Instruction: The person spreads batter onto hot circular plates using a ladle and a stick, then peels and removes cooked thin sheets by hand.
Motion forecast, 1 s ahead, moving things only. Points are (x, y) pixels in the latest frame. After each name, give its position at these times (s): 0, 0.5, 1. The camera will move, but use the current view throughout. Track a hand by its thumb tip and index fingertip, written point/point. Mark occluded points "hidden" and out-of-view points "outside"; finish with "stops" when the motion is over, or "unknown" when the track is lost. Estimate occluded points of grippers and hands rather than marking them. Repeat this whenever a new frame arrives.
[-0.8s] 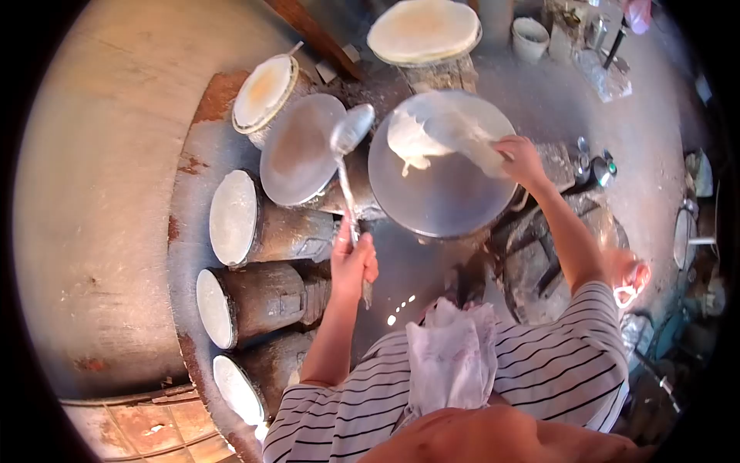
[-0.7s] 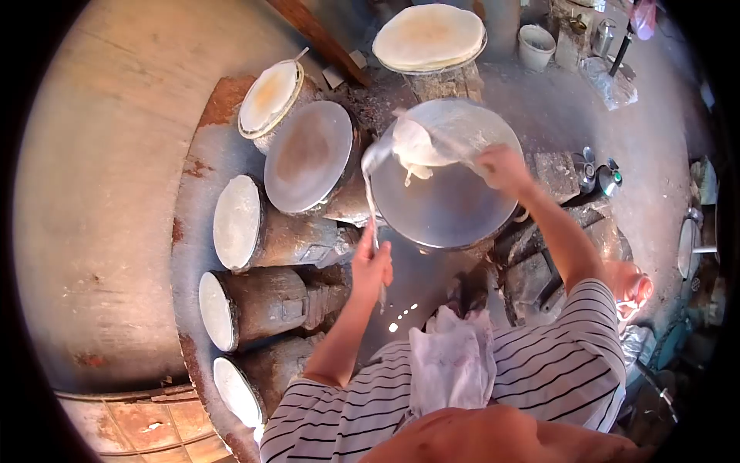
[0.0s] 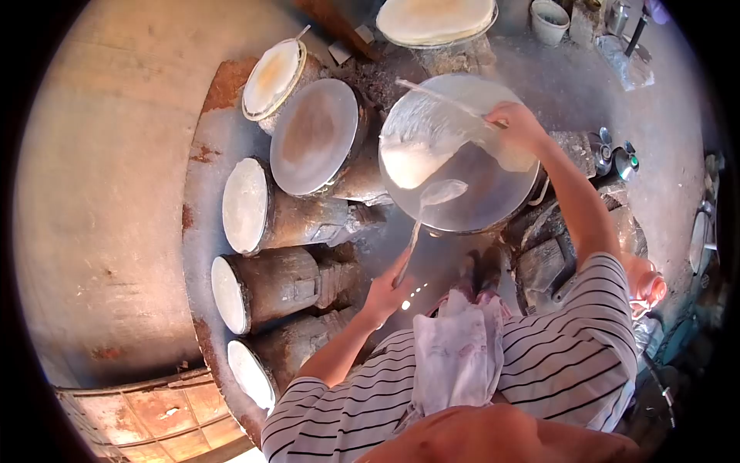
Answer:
long-handled metal ladle: (417, 227) (387, 239) (278, 217)
flat wooden spreading stick: (451, 103) (481, 183) (362, 187)
left hand: (412, 282)/(406, 253) (393, 279)/(384, 252) (297, 262)/(285, 227)
right hand: (501, 143)/(488, 133) (536, 205)/(525, 195) (374, 230)/(380, 216)

